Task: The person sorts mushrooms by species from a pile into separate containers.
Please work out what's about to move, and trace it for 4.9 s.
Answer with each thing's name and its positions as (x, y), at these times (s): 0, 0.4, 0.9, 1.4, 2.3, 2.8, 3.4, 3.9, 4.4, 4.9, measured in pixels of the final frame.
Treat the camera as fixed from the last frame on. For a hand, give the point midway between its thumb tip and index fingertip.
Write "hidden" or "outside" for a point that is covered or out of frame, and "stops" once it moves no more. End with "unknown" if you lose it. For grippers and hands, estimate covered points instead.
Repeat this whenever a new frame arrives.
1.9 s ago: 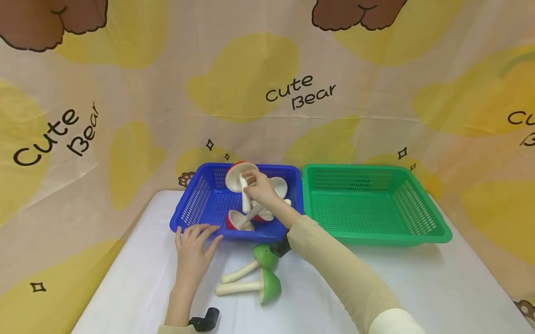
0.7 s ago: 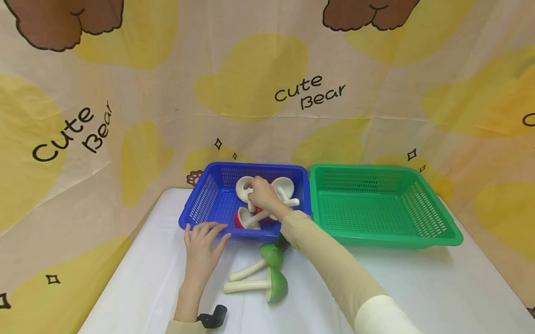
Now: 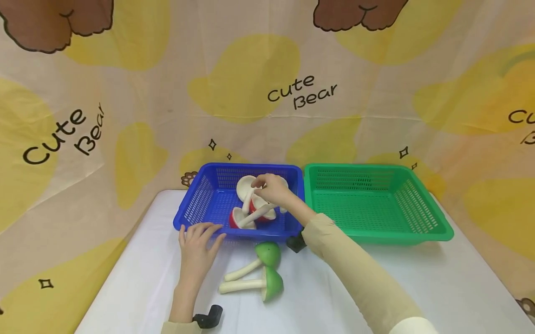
green-capped toy mushroom: (260, 284) (260, 284) (260, 284) (260, 284) (262, 283) (262, 283) (263, 285) (264, 285) (280, 283) (303, 269)
left hand: (219, 233) (219, 233) (222, 233) (235, 239) (259, 282) (259, 280) (255, 286) (257, 287) (274, 283) (296, 272)
right hand: (250, 189) (258, 188) (279, 192) (304, 199) (357, 224) (384, 230) (403, 237) stops

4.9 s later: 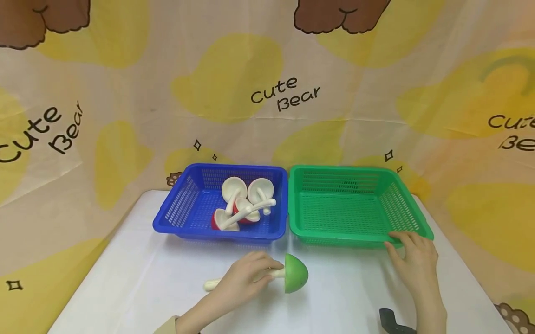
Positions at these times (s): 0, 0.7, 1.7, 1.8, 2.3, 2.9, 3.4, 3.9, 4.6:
green-capped toy mushroom: (282, 273) (305, 240) (339, 216) (339, 216) (342, 218) (338, 223) (339, 225) stops
left hand: (274, 275) (300, 241) (333, 218) (334, 217) (334, 219) (333, 224) (335, 221) (337, 218) (308, 235)

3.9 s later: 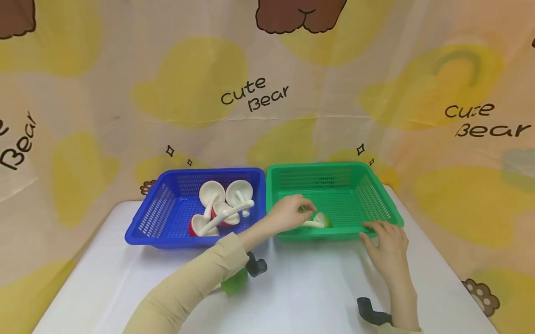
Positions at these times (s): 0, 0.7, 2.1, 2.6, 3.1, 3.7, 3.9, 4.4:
green-capped toy mushroom: (227, 284) (227, 284) (227, 284) (222, 281) (225, 280) (241, 266) (249, 257) (270, 229)
left hand: (311, 214) (283, 233) (211, 275) (209, 285) (211, 284) (228, 269) (236, 260) (258, 233)

